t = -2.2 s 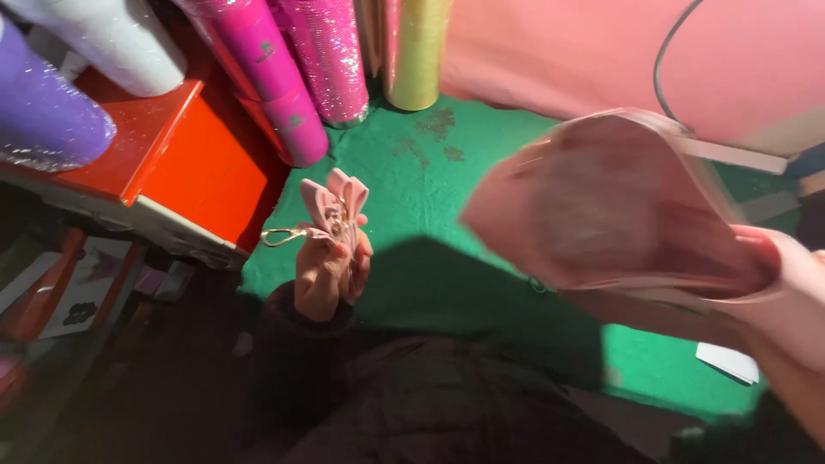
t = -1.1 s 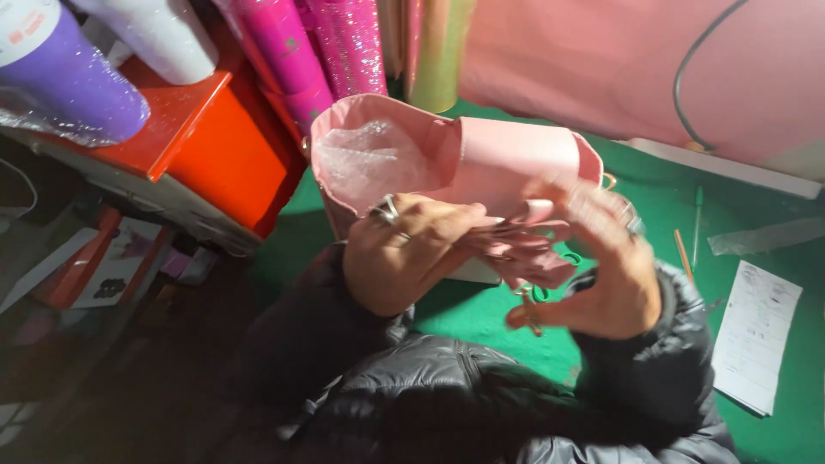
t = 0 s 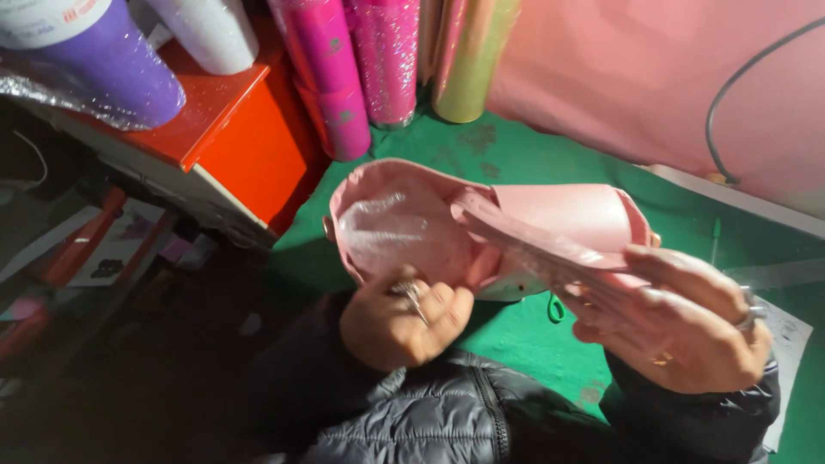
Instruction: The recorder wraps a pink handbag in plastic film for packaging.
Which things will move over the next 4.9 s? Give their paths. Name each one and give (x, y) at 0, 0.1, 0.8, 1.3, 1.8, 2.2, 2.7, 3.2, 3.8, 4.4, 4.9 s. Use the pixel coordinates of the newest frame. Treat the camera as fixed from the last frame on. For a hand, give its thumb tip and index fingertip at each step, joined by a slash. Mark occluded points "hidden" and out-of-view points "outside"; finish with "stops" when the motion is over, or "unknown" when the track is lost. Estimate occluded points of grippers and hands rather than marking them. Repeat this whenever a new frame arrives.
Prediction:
pink handbag: (496, 232) (497, 238) (495, 242) (494, 239) (510, 256) (503, 249) (495, 220) (499, 193) (506, 230) (485, 242) (486, 236)
folded pink strap with gold clasps: (574, 268) (547, 277) (541, 279) (538, 281) (532, 267) (492, 256) (477, 221) hidden hidden hidden hidden
crumpled clear bubble wrap: (393, 232) (389, 249) hidden hidden hidden hidden hidden (412, 187) (434, 225) (389, 211) (403, 217)
left hand: (441, 318)/(462, 292) (451, 334)/(464, 315) (401, 317)/(409, 303) (408, 306)/(418, 289) (375, 287)/(380, 279) (391, 281)/(395, 274) (433, 279)/(433, 272) (441, 299)/(423, 256) (451, 306)/(419, 273) (426, 225)/(407, 228) (457, 216)/(411, 215)
right hand: (574, 319)/(647, 283) (555, 314)/(595, 272) (567, 332)/(596, 280) (566, 339)/(597, 283) (575, 321)/(591, 275) (528, 312)/(522, 298) (474, 246)/(454, 200) (449, 261)/(447, 226) (663, 252)/(720, 206) (599, 253)/(629, 235) (611, 268)/(681, 246)

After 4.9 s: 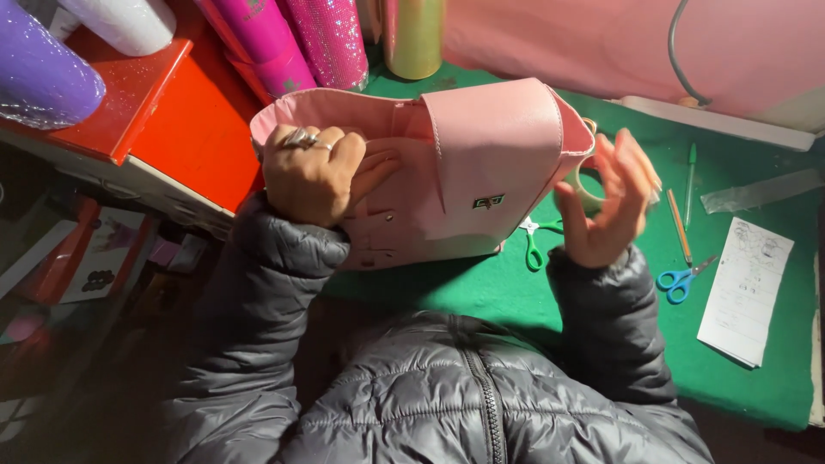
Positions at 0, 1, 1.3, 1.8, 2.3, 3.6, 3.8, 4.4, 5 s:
pink handbag: (425, 174) (430, 171) (432, 173) (435, 176) (433, 179) (431, 177) (431, 174) (606, 178) (747, 205)
crumpled clear bubble wrap: (318, 161) (343, 164) (343, 164) (343, 164) (343, 164) (343, 164) (343, 164) (557, 64) outside
roll of clear packing tape: (586, 188) (586, 188) (625, 181) (787, 264) (789, 256) (789, 256) (789, 256) hidden hidden
green-handled scissors: (536, 237) (536, 237) (536, 237) (536, 237) (534, 246) (723, 258) (723, 258) hidden hidden
left hand: (396, 159)/(347, 165) (399, 195)/(392, 175) (398, 196)/(391, 179) (402, 202)/(397, 182) (395, 209)/(394, 192) (411, 212)/(397, 197) (411, 219)/(398, 209) (405, 222)/(367, 187) (411, 226)/(392, 195)
right hand: (558, 186)/(620, 148) (585, 190)/(613, 169) (616, 207)/(630, 203) (752, 280)/(787, 279) (525, 265)/(529, 221) (600, 232)/(659, 170) (538, 219)/(592, 143) (693, 238)/(736, 271) (784, 272)/(818, 299)

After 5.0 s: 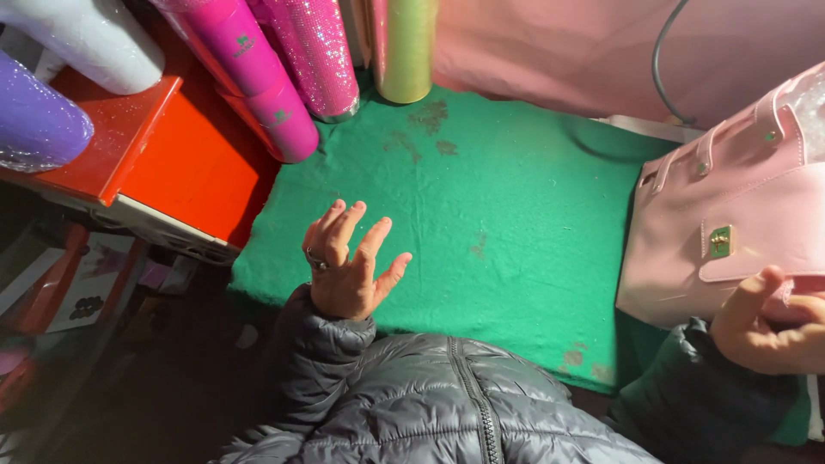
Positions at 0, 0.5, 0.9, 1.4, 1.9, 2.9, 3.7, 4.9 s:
pink handbag: (728, 219) (709, 217) stops
large roll of plastic film: (404, 48) (404, 48) (404, 48) outside outside (461, 217) (450, 222) (442, 171)
left hand: (405, 251)/(385, 223) (407, 256)/(392, 228) (407, 255)/(393, 225) (405, 258)/(392, 232) (403, 256)/(389, 230) (354, 230)/(316, 208) (333, 205)/(326, 197) (396, 177)/(366, 142)
right hand: (771, 283)/(807, 308) (591, 294)/(662, 310) (481, 125)/(597, 23) outside outside (566, 217)/(530, 196) (543, 278)/(521, 266) (550, 153)/(561, 130)

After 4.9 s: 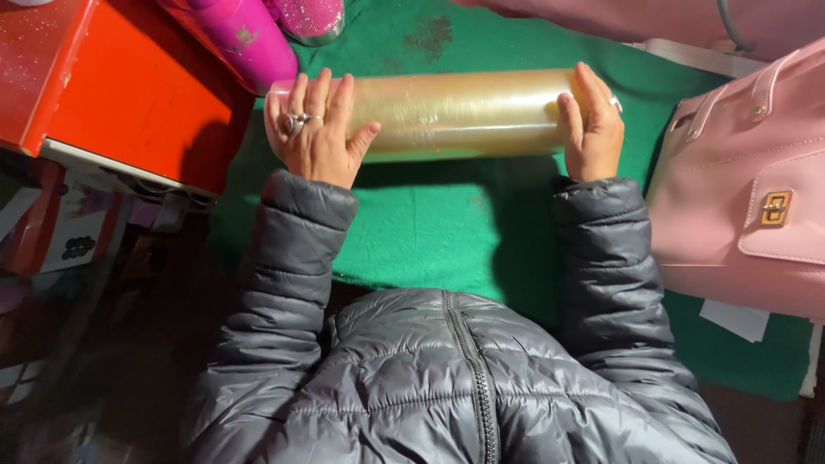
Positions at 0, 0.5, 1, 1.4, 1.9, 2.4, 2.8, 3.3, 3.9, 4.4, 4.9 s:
large roll of plastic film: (436, 116) (430, 109) (425, 111) (426, 111) (427, 114) (431, 152) (434, 179) (439, 210) (444, 208) (443, 228) (445, 162)
left hand: (380, 122)/(345, 76) (374, 100)/(344, 65) (373, 101)/(344, 66) (374, 103)/(342, 66) (374, 111)/(342, 72) (385, 174)/(351, 135) (424, 197)/(407, 156) (425, 249)/(424, 232) (382, 241)/(377, 213) (310, 234)/(285, 212) (307, 171)/(300, 153)
right hand: (564, 97)/(581, 67) (506, 108)/(510, 100) (441, 139)/(429, 132) (447, 156)/(434, 143) (459, 184)/(455, 176) (458, 197)/(477, 153) (457, 227)/(467, 197) (479, 245)/(496, 213) (548, 219)/(589, 182) (589, 233)/(602, 213) (591, 179)/(598, 162)

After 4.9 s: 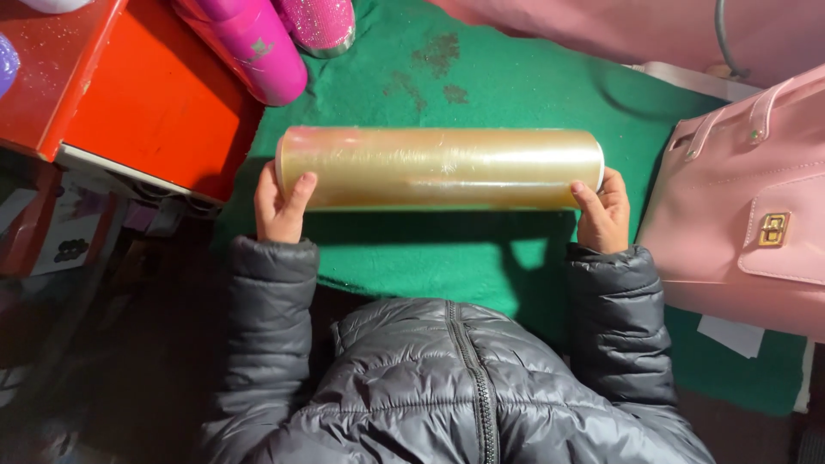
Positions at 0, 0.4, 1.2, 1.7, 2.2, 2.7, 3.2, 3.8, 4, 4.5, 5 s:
large roll of plastic film: (440, 169) (442, 192) (443, 213) stops
left hand: (307, 177)/(301, 160) (314, 217)/(309, 190) (349, 224)/(333, 196) (389, 241)/(375, 208) (387, 239)/(373, 209) (383, 231)/(373, 211) stops
right hand: (580, 185)/(587, 169) (593, 206)/(581, 199) (584, 238)/(592, 228) (570, 230)/(595, 211) (551, 217)/(569, 182) (544, 209)/(561, 183) (546, 210)/(560, 192) (569, 213)/(571, 195) (565, 213)/(566, 202) (566, 206)/(569, 200) (574, 204)/(573, 200)

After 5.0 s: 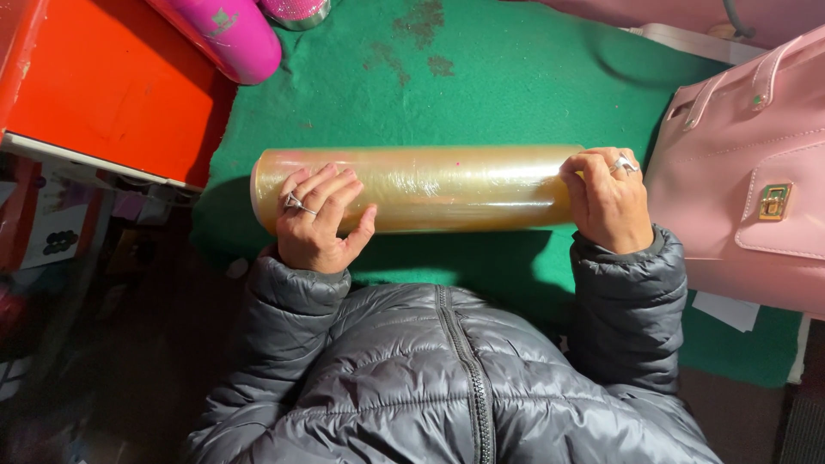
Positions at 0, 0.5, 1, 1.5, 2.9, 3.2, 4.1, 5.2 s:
left hand: (369, 206)/(357, 186) (369, 205)/(357, 186) (373, 199)/(359, 181) (453, 190)/(447, 153) (453, 193)/(443, 144) (451, 197)/(435, 177) (435, 184)/(436, 167) (400, 194)/(405, 189)
right hand: (572, 172)/(571, 167) (575, 170)/(573, 159) (576, 173)/(568, 165) (578, 162)/(570, 157) (578, 161)/(572, 155) (579, 161)/(573, 154) (583, 160)/(575, 153) (585, 156)/(577, 146)

